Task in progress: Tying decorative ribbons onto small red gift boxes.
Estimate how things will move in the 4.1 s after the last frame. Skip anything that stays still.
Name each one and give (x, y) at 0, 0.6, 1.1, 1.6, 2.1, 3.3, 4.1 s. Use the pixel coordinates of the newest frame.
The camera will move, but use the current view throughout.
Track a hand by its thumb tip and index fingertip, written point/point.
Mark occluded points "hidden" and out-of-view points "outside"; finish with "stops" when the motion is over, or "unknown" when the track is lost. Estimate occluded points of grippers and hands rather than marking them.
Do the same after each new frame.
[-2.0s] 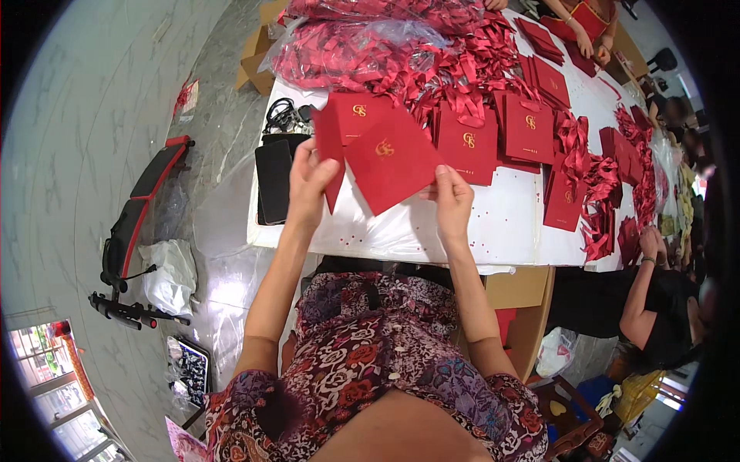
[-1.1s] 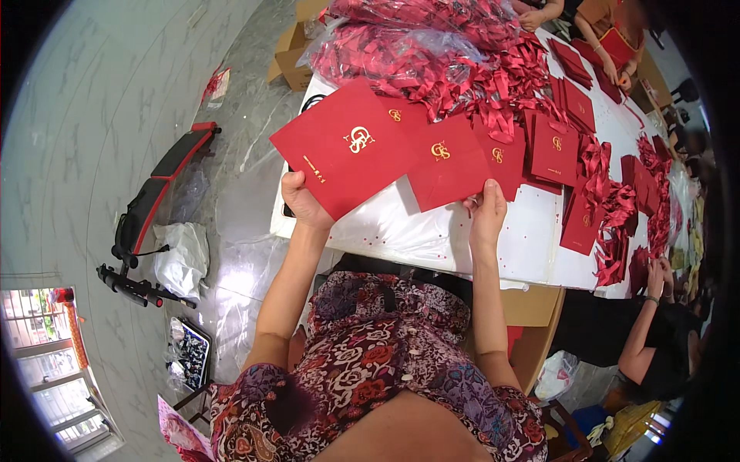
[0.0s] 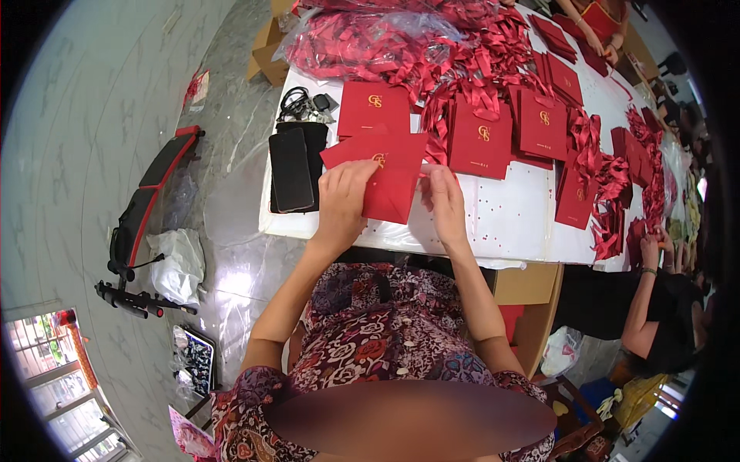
red paper gift bag with gold logo: (347, 147) (347, 147) hidden hidden hidden (369, 170) (376, 195)
red paper gift bag with gold logo: (384, 176) (399, 172) (400, 172) (370, 170) (370, 171) (377, 111) (377, 111)
left hand: (364, 197)/(371, 159) (401, 194)/(398, 162) (394, 184)/(393, 170) (372, 197)/(351, 176) (365, 190)/(349, 177) (261, 210)/(263, 206) (396, 222)/(380, 174)
right hand: (428, 174)/(424, 169) (437, 181)/(429, 179) (438, 182)/(430, 177) (408, 183)/(401, 179) (405, 182)/(399, 177) (407, 186)/(411, 168) (419, 196)/(421, 190)

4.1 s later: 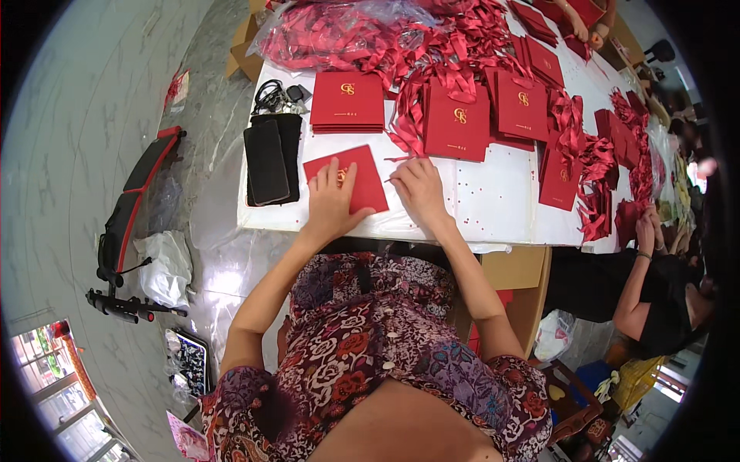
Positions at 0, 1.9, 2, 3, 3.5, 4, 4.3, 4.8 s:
red paper gift bag with gold logo: (347, 182) (371, 208) (371, 207) (380, 224) (376, 216) (374, 216) (378, 216) (378, 207)
red satin ribbon: (405, 158) (426, 169) (426, 171) (407, 189) (410, 222) (405, 225) (415, 221) (407, 214)
left hand: (372, 210)/(353, 162) (377, 182)/(370, 164) (375, 188)/(369, 167) (389, 200)/(399, 189) (399, 203)/(404, 197) (403, 206)/(400, 197) (402, 197)/(393, 190) (409, 186)/(402, 175)
right hand: (393, 181)/(395, 175) (422, 199)/(424, 203) (409, 196)/(412, 199) (400, 195)/(407, 195) (415, 194)/(415, 193) (404, 193)/(403, 196) (437, 170)/(437, 171) (411, 193)/(415, 203)

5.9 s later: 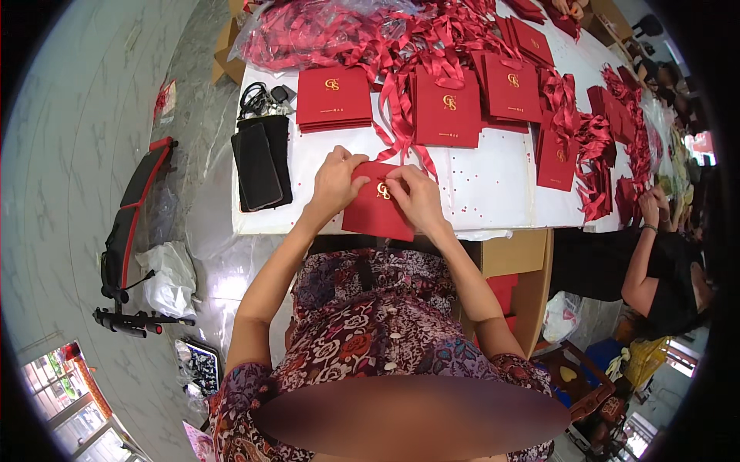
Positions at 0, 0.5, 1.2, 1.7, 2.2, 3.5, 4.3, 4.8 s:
red paper gift bag with gold logo: (379, 201) (383, 208) (387, 215) (390, 213) (383, 218) (379, 218) (379, 188) (365, 203)
red satin ribbon: (399, 177) (379, 175) (383, 180) (381, 181) (401, 225) (395, 207) (418, 164) hidden
left hand: (368, 177)/(364, 160) (366, 180)/(367, 171) (374, 188)/(376, 184) (376, 179)/(371, 175) (381, 192)/(380, 185) (386, 165)/(383, 163) (375, 205)/(370, 188) (355, 226)/(372, 199)
right hand: (390, 182)/(392, 179) (380, 182)/(387, 181) (378, 187)/(388, 187) (381, 183)/(384, 178) (385, 183)/(382, 185) (392, 158)/(395, 160) (442, 133)/(436, 133) (440, 178)/(434, 172)

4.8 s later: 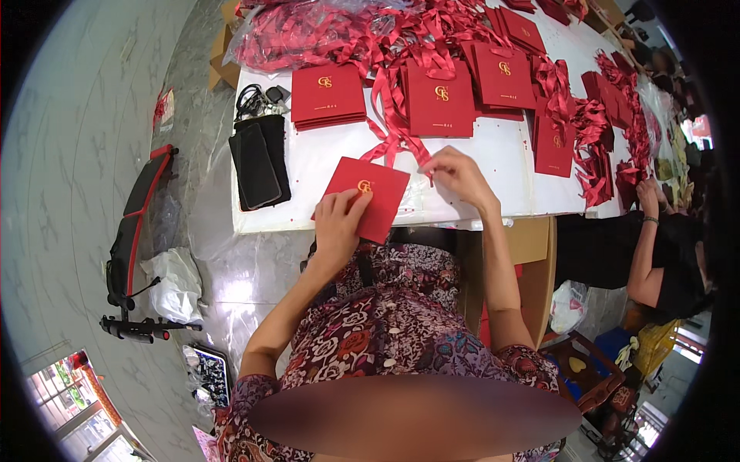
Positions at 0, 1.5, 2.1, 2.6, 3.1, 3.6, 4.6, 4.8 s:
red paper gift bag with gold logo: (362, 199) (378, 216) (378, 217) (377, 216) (360, 204) (360, 205) (359, 193) (359, 193)
red satin ribbon: (416, 152) (427, 156) (425, 158) (421, 153) (417, 199) (392, 189) (381, 164) (388, 165)
left hand: (354, 222)/(368, 194) (386, 179)/(389, 171) (383, 182)/(387, 176) (381, 180)/(383, 175) (392, 184)/(394, 181) (373, 171)/(368, 168) (382, 183)/(394, 178) (397, 184)/(409, 181)
right hand: (437, 171)/(430, 164) (396, 181)/(401, 177) (393, 183)/(398, 182) (391, 180)/(397, 176) (391, 178)/(395, 187) (412, 183)/(415, 173) (402, 188)/(401, 177) (391, 206)/(390, 192)

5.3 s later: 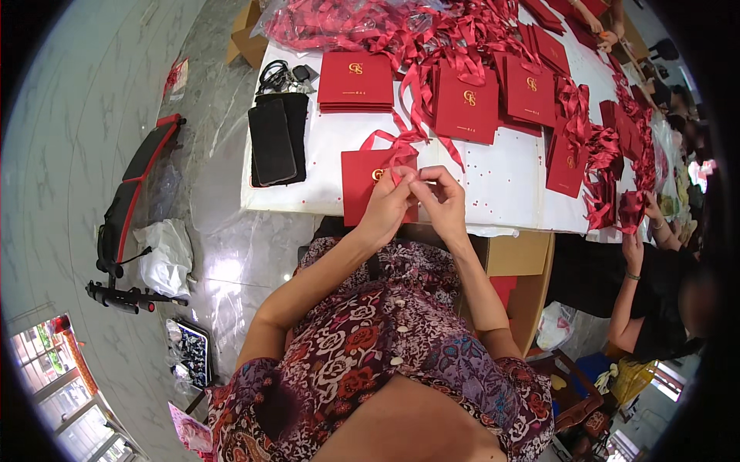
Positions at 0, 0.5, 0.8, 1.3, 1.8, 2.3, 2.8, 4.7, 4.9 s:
red paper gift bag with gold logo: (376, 186) (383, 190) (389, 197) (399, 202) (406, 202) (407, 203) (415, 192) (389, 204) (389, 204)
red satin ribbon: (402, 159) (413, 164) (429, 184) (436, 186) (441, 189) (430, 180) (426, 162) (402, 150) (405, 154)
left hand: (409, 173)/(415, 172) (361, 172)/(351, 149) (372, 180)/(371, 156) (375, 186)/(374, 161) (379, 191)/(386, 166) (379, 176)/(379, 169) (383, 177)/(383, 170) (390, 149)/(381, 143) (387, 143)/(380, 142)
right hand: (413, 185)/(417, 175) (414, 172)/(416, 166) (384, 171)/(389, 168) (388, 178)/(392, 173) (401, 175)/(402, 170) (389, 183)/(394, 179) (390, 183)/(396, 181) (408, 148)/(419, 153) (413, 149)/(423, 154)

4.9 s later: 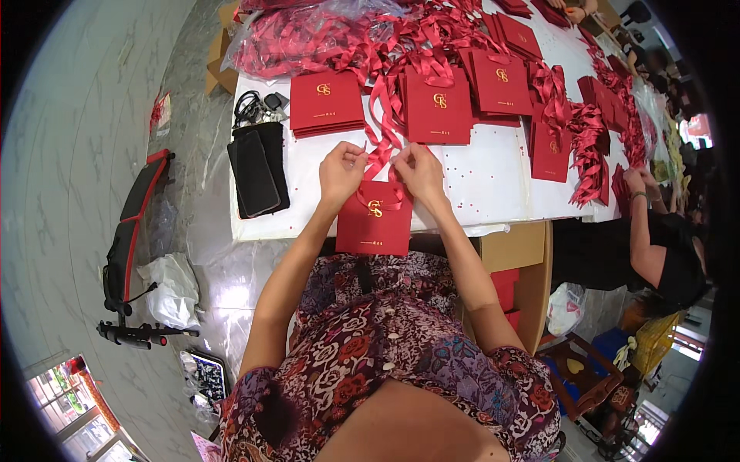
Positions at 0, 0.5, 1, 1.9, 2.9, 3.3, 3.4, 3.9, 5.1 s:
red paper gift bag with gold logo: (375, 217) (375, 219) (375, 212) (370, 167) (500, 151) (504, 139) (497, 138) (463, 95) (427, 101)
red satin ribbon: (382, 204) (385, 206) (390, 203) (413, 120) (479, 98) (484, 93) (480, 91) (490, 64) (429, 64)
red satin ribbon: (385, 165) (386, 161) (388, 162) (402, 136) (440, 82) (446, 70) (442, 70) hidden hidden
left hand: (365, 157)/(359, 157) (370, 157)/(367, 159) (378, 165)/(368, 153) (370, 183)/(362, 165) (410, 207)/(421, 191) (418, 194)/(428, 178) (424, 183)/(434, 164) (378, 98)/(404, 106) (398, 113)/(399, 93)
right hand: (392, 160)/(403, 163) (392, 160)/(402, 162) (397, 153)/(394, 153) (456, 120)/(452, 113) (455, 131)/(431, 110) (460, 117)/(441, 102) (459, 114)/(438, 101) (495, 78)/(487, 73) (429, 97)/(438, 78)

